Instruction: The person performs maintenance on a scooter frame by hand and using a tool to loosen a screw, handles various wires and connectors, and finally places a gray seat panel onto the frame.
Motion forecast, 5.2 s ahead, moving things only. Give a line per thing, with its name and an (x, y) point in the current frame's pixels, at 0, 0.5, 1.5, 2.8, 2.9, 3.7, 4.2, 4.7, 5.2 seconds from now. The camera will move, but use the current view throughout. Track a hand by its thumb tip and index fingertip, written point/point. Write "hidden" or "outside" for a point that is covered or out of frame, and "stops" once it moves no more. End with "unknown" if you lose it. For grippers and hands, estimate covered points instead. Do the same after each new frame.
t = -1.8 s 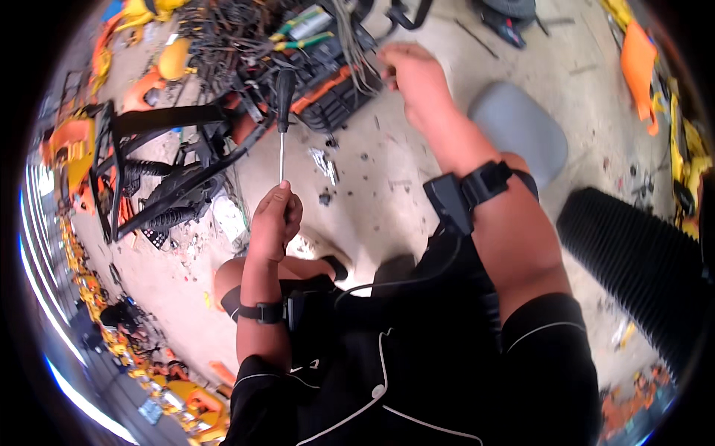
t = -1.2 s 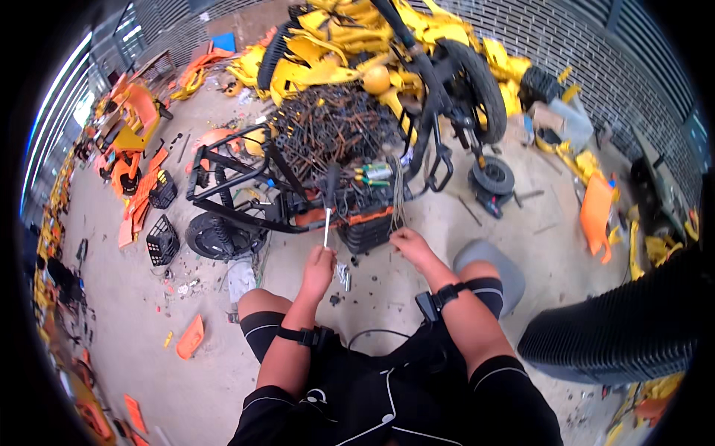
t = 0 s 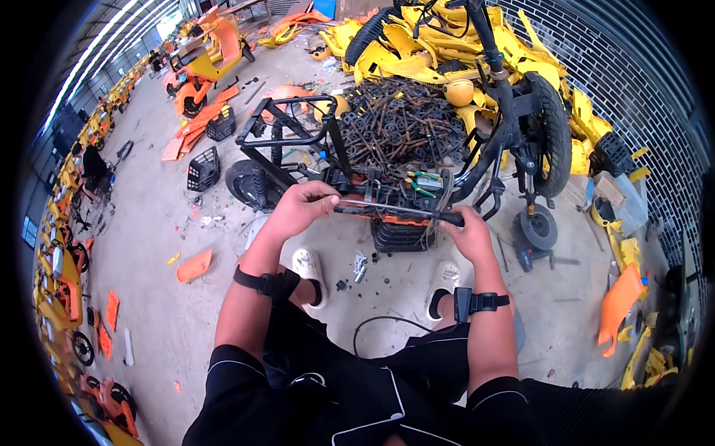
long screwdriver with black handle: (407, 211) (409, 199) (416, 196) (425, 215) (425, 216) (420, 212) (428, 212) (414, 211) (424, 206)
left hand: (338, 200)/(338, 201) (332, 174)/(339, 180) (358, 184)/(359, 192) (364, 240)/(367, 239) (364, 240)/(366, 239) (360, 233)/(358, 232) (369, 234)/(368, 232) (357, 225)/(356, 224) (362, 219)/(357, 220)
right hand: (443, 224)/(454, 215) (442, 218)/(456, 207) (475, 186)/(473, 191) (477, 186)/(474, 187) (476, 186)/(473, 187) (467, 191)/(468, 190) (473, 189)/(475, 187) (461, 192)/(463, 194) (481, 187)/(479, 184)

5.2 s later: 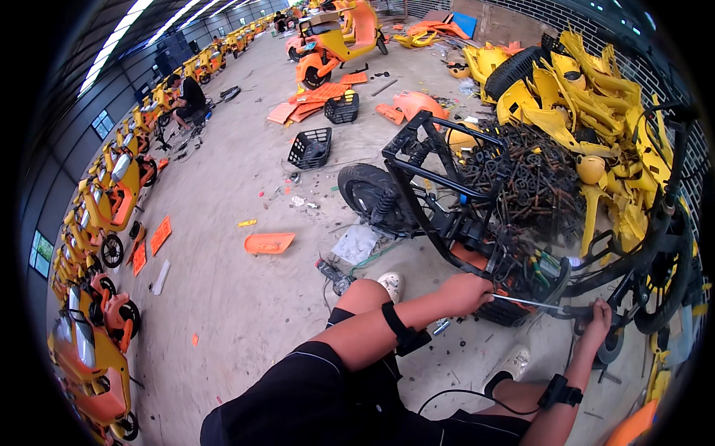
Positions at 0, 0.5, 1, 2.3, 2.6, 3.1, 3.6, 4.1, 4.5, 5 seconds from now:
long screwdriver with black handle: (550, 307) (549, 310) (549, 307) (474, 269) (468, 250) (445, 221) (444, 211) stops
left hand: (491, 300)/(484, 297) (491, 303)/(478, 299) (493, 299)/(480, 296) (430, 205)/(437, 210) (444, 215)/(455, 219) (434, 201)/(447, 202) (438, 202)/(447, 203) (438, 207)/(447, 212) (437, 211)/(453, 221) (439, 212)/(453, 222)
right hand: (599, 302)/(599, 298) (597, 306)/(595, 304) (594, 305)/(592, 302) (491, 312)/(498, 303) (487, 296)/(495, 282) (458, 260)/(469, 250) (468, 258)/(479, 237) (463, 260)/(473, 238) stops

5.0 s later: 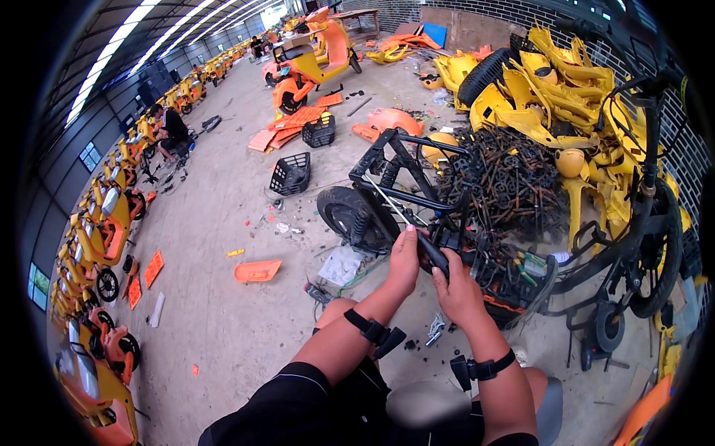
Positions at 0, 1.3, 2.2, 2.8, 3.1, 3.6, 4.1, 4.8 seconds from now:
long screwdriver with black handle: (409, 225) (412, 227) (417, 216) (411, 218) (428, 234) (467, 251) (458, 249) (437, 237)
left hand: (409, 228)/(425, 235) (416, 228)/(429, 235) (431, 224)/(439, 228) (423, 227)/(432, 230) (439, 238)/(447, 244) (437, 237)/(453, 240) stops
right hand: (436, 272)/(445, 250) (437, 270)/(446, 249) (497, 260)/(500, 247) (439, 273)/(458, 242) (458, 266)/(465, 252) (509, 284)/(513, 265) (497, 286)/(503, 264) (483, 275)/(491, 257)

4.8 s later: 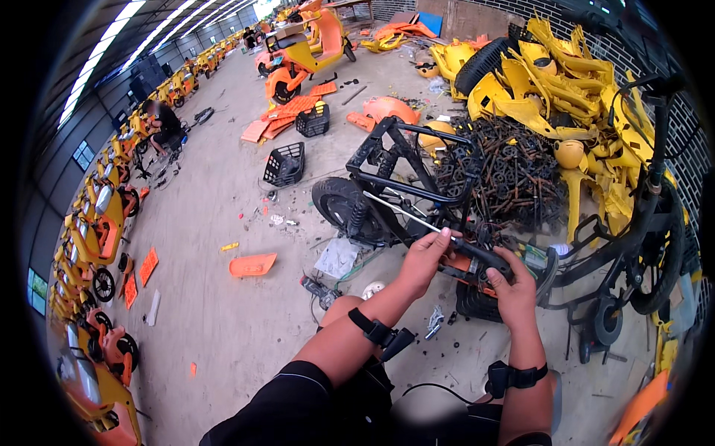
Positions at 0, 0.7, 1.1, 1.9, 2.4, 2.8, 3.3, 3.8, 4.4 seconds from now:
long screwdriver with black handle: (440, 232) (435, 246) (424, 255) (409, 251) (434, 259) (444, 268) (437, 264) (438, 272) (432, 264)
left hand: (444, 231)/(459, 237) (448, 234)/(464, 234) (446, 234)/(472, 246) (428, 225)/(458, 241) (459, 247)/(474, 270) (466, 257)/(480, 283) (472, 262)/(479, 271) (472, 275)/(475, 279) (454, 252)/(465, 251)
right hand: (488, 272)/(495, 253) (487, 282)/(493, 260) (478, 293)/(483, 264) (462, 408)/(448, 391) (480, 328)/(494, 309) (460, 316)/(477, 301) (467, 312)/(480, 303) (466, 315)/(477, 302) (463, 302)/(471, 279)

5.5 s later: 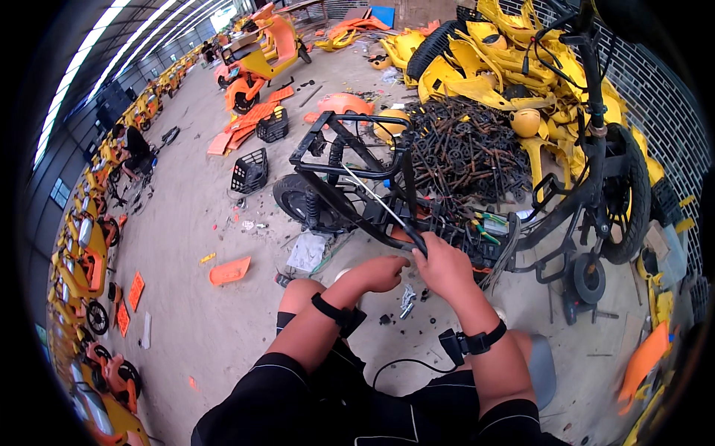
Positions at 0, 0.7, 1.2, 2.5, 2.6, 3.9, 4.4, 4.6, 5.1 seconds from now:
long screwdriver with black handle: (392, 214) (389, 238) (384, 226) (363, 207) (365, 206) (396, 201) (404, 186) (414, 181) (404, 180)
left hand: (397, 276)/(407, 265) (400, 276)/(409, 266) (403, 256)/(408, 238) (368, 212)/(380, 208) (372, 214)/(384, 209) (399, 210)/(418, 219) (394, 212)/(398, 207) (394, 213)/(396, 205) (404, 218)/(395, 203)
right hand: (418, 253)/(425, 239) (424, 259)/(426, 245) (425, 253)/(425, 232) (387, 269)/(399, 250) (388, 267)/(399, 252) (425, 250)/(439, 232) (445, 223)/(458, 205) (454, 213)/(464, 198) (452, 208)/(454, 195)

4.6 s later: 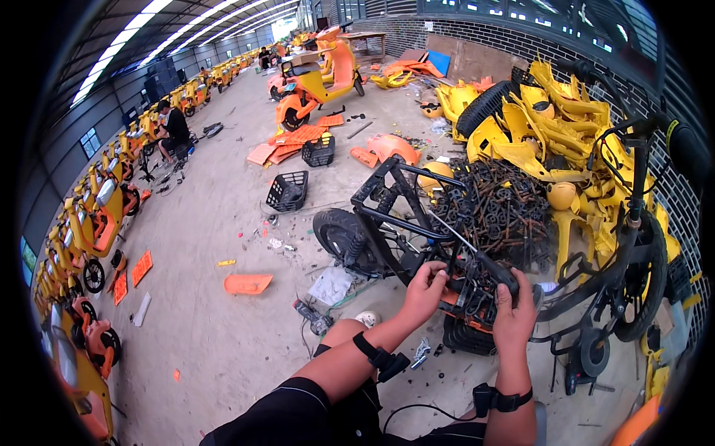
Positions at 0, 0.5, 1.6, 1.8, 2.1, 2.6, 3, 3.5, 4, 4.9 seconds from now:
long screwdriver with black handle: (471, 249) (459, 244) (428, 229) (434, 225) (427, 227) (429, 226) (419, 238) (417, 239) (417, 236) (415, 228)
left hand: (442, 273)/(444, 266) (452, 279)/(446, 264) (422, 280)/(418, 262) (423, 281)/(419, 264) (421, 280)/(419, 264) (423, 278)/(422, 263) (422, 274)/(420, 259) (419, 271)/(418, 258) (418, 273)/(417, 260) (427, 276)/(417, 250)
right hand: (502, 285)/(512, 272) (497, 278)/(500, 265) (468, 252)/(470, 240) (471, 251)/(472, 241) (467, 251)/(467, 240) (471, 249)/(469, 243) (458, 266)/(458, 257) (449, 271)/(456, 258) (437, 276)/(448, 262) (441, 266)/(453, 254)

